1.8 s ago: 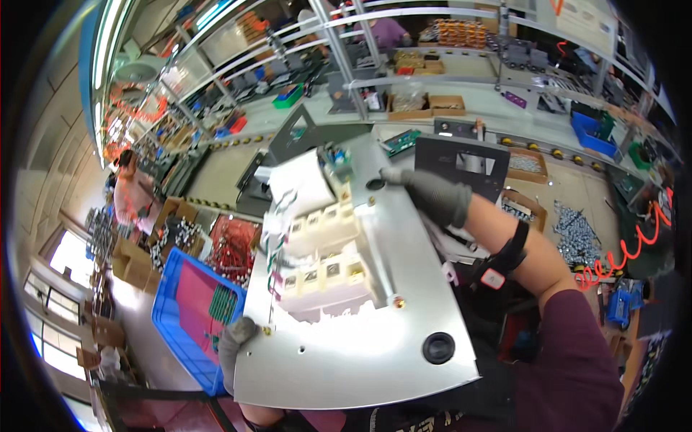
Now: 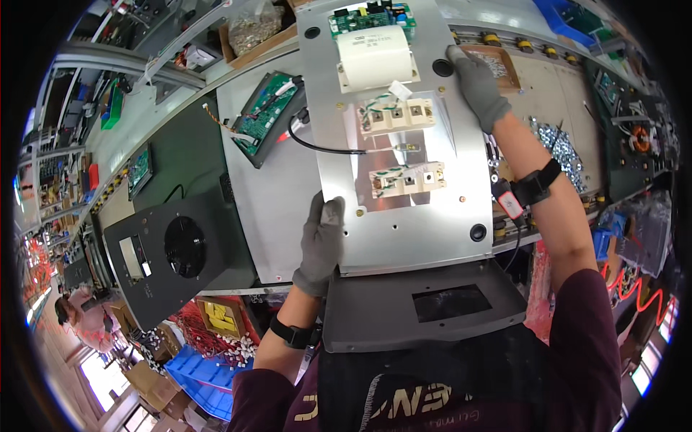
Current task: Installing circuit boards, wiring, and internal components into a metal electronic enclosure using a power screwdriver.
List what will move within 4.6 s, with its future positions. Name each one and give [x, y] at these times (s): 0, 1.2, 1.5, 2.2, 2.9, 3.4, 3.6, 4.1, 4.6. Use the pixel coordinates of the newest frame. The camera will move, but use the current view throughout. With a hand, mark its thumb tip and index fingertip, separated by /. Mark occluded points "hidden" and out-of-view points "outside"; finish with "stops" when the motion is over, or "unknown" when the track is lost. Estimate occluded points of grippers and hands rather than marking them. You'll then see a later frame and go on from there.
silver metal mounting plate with electronic components: [395, 135] [424, 155] stops
dark gray enclosure chassis with fan panel: [422, 297] [431, 276] [418, 250] stops
red and black pneumatic screwdriver: hidden hidden hidden [534, 295] [555, 271] [521, 289] [464, 319] [391, 343] [392, 351]
left hand: [329, 207]/[327, 184] [359, 253]/[353, 228] [262, 252]/[255, 238] [259, 244]/[254, 227] [267, 270]/[268, 265] [371, 299]/[373, 292] [383, 308]/[386, 298] [361, 315]/[367, 311] [375, 327]/[380, 321]
right hand: [450, 46]/[451, 48] [569, 241]/[557, 197] [605, 246]/[611, 213] [543, 292]/[540, 280] [551, 289]/[549, 276] [522, 297]/[530, 289] [456, 343]/[473, 312] [378, 364]/[402, 336] [378, 374]/[399, 348]

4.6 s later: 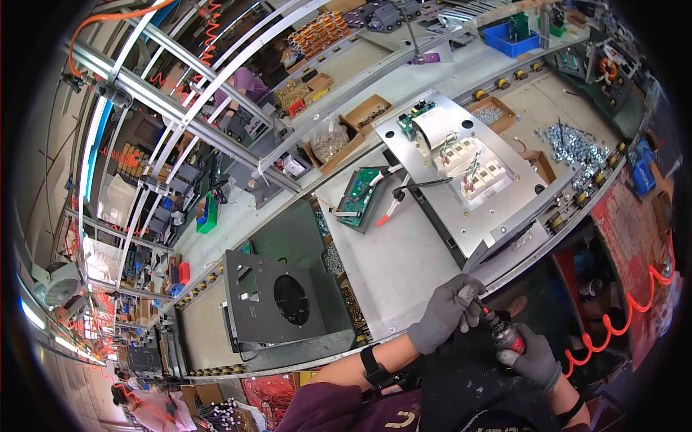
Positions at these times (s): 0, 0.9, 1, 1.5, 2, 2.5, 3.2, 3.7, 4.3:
dark gray enclosure chassis with fan panel: [476, 243] [494, 219] [495, 216] [500, 224] [481, 237] stops
red and black pneumatic screwdriver: [504, 333] [505, 320] [503, 319] [503, 315] [506, 307] [511, 318] [511, 326] [479, 329] [525, 330]
left hand: [475, 283]/[480, 293] [452, 248]/[456, 255] [455, 248]/[460, 247] [458, 250]/[461, 246] [424, 263]/[429, 264] [361, 316]/[356, 305] [357, 294]/[355, 294] [430, 284]/[445, 299] [504, 274]/[511, 281]
right hand: [497, 360]/[509, 333] [494, 352]/[508, 319] [492, 349]/[507, 317] [491, 341]/[505, 314] [496, 336]/[511, 304] [502, 342]/[520, 304] [504, 348]/[522, 314] [478, 349]/[489, 317] [535, 339]/[523, 332]

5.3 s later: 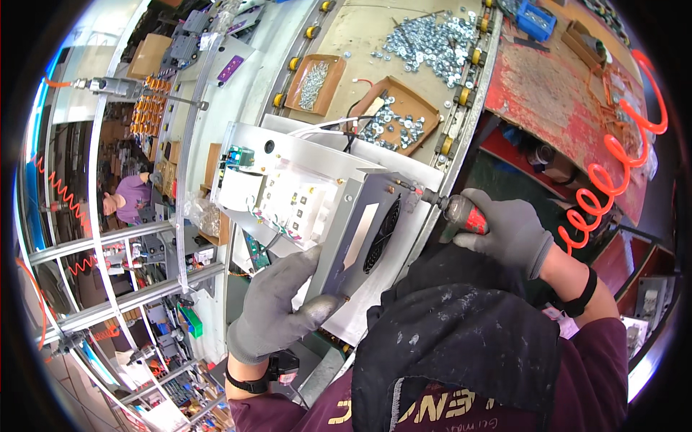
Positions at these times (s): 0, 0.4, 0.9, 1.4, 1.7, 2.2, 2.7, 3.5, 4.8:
silver metal mounting plate with electronic components: [283, 194] [283, 194] [283, 194] [281, 176] [270, 180] [343, 139] [297, 184] [306, 215] [252, 217]
dark gray enclosure chassis with fan panel: [362, 232] [346, 242] [352, 192] [428, 169] [422, 156] [348, 3] [227, 101] [214, 156] [262, 252]
red and black pneumatic screwdriver: [458, 211] [518, 143] hidden hidden hidden hidden hidden hidden hidden
green circuit board on dark panel: [256, 251] [256, 251] [256, 251] [276, 253] [280, 253] [250, 256] stops
left hand: [339, 306]/[324, 248] [315, 313]/[304, 274] [359, 237]/[357, 207] [277, 257]/[258, 254] [296, 272]/[269, 254] [260, 234]/[255, 228] [320, 286]/[317, 284] [334, 303]/[341, 297] [332, 259]/[327, 248]
right hand: [462, 241]/[466, 194] [524, 161]/[524, 130] [491, 89]/[483, 60] [448, 189]/[450, 171] [444, 155]/[447, 140] [395, 19]/[397, 19] [261, 76]/[251, 75] [420, 120]/[410, 120] [303, 188]/[308, 194]

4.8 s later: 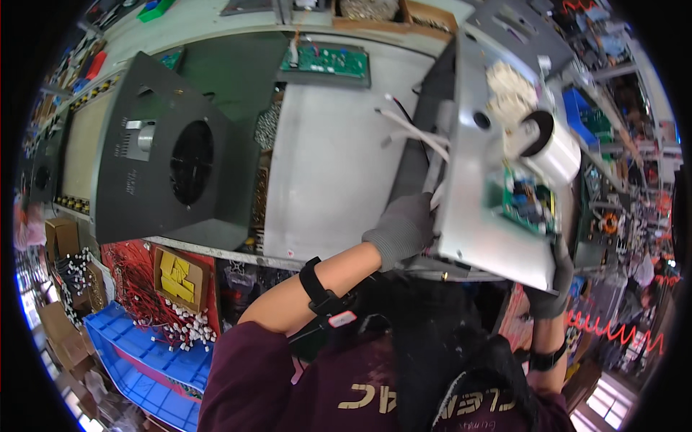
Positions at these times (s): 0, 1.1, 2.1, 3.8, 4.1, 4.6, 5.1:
silver metal mounting plate with electronic components: [517, 151] [482, 172] stops
dark gray enclosure chassis with fan panel: [438, 130] [423, 254] stops
thin black wire with white connector: hidden hidden hidden hidden hidden [433, 314] [439, 297]
left hand: [437, 219]/[437, 205] [436, 228]/[442, 209] [452, 250]/[443, 224] unknown
right hand: [561, 236]/[541, 223] [456, 258]/[453, 252] [463, 251]/[464, 238] [333, 305]/[329, 285] [389, 322]/[378, 303] [450, 308]/[441, 298] [450, 304]/[444, 289]

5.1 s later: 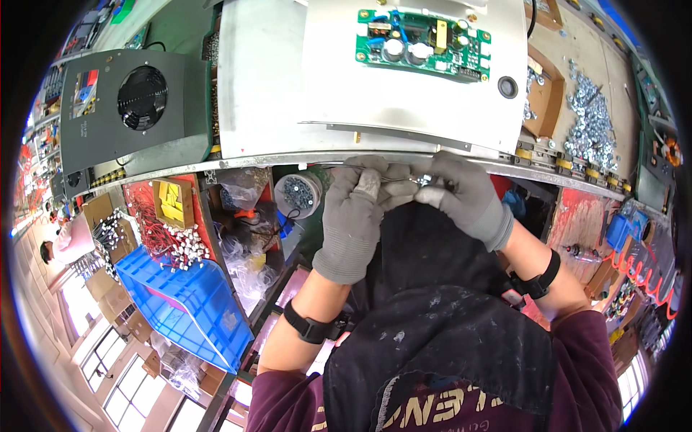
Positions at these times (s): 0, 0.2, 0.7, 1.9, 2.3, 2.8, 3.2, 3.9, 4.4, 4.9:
silver metal mounting plate with electronic components: [422, 27] [422, 27] [422, 27] [422, 27] [422, 27] [422, 27] [422, 27] [419, 63] [441, 55] [441, 55]
thin black wire with white connector: [398, 180] hidden hidden [379, 152] [392, 159] [400, 152] [393, 151] [408, 156] [419, 160] [404, 159]
left hand: [369, 164]/[385, 161] [367, 145]/[369, 152] [393, 91]/[386, 91] [400, 79]/[405, 84] [411, 73]/[418, 79] [396, 109]/[387, 91] [402, 101]/[407, 79] [428, 158]/[441, 124] [414, 148]/[434, 120] [410, 143]/[416, 114]
right hand: [427, 196]/[417, 172] [451, 132]/[448, 117] [451, 111]/[449, 99] [442, 120]/[440, 105] [439, 121]/[436, 101] [431, 112]/[430, 89] [444, 112]/[444, 101] [452, 109]/[446, 104] [453, 113]/[446, 108] [442, 114]/[440, 112]

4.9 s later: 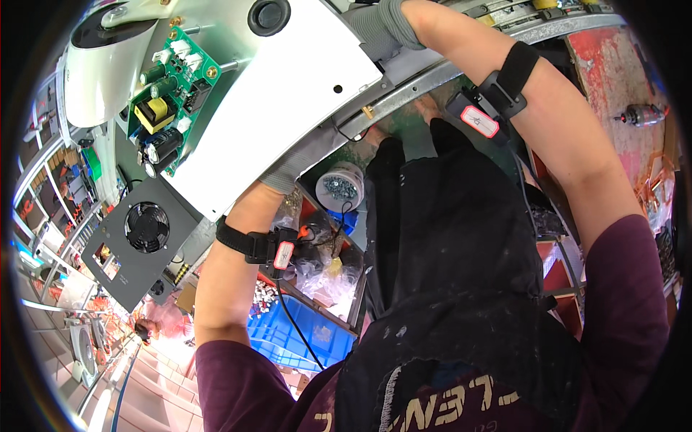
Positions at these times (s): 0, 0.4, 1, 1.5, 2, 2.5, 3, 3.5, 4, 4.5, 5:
thin black wire with white connector: [345, 135] [356, 138] [359, 138] [360, 140] [360, 137] [363, 139] [369, 141] [368, 146] [368, 146] [371, 140] [372, 137]
left hand: [336, 116]/[322, 82] [344, 126]/[327, 89] [346, 131]/[328, 90] [344, 135]/[327, 94] [357, 130]/[339, 88] [345, 129]/[325, 92] [345, 130]/[320, 91] [332, 134]/[313, 89] [334, 133]/[311, 89] [348, 133]/[322, 89] [345, 131]/[320, 99]
right hand: [339, 63]/[343, 59] [352, 62]/[354, 57] [355, 67]/[347, 62] [351, 65]/[344, 58] [346, 80]/[352, 78] [356, 82]/[366, 73] [350, 79]/[359, 68] [348, 79]/[358, 67] [346, 81]/[356, 67] [342, 82]/[353, 68] [339, 86]/[352, 65]

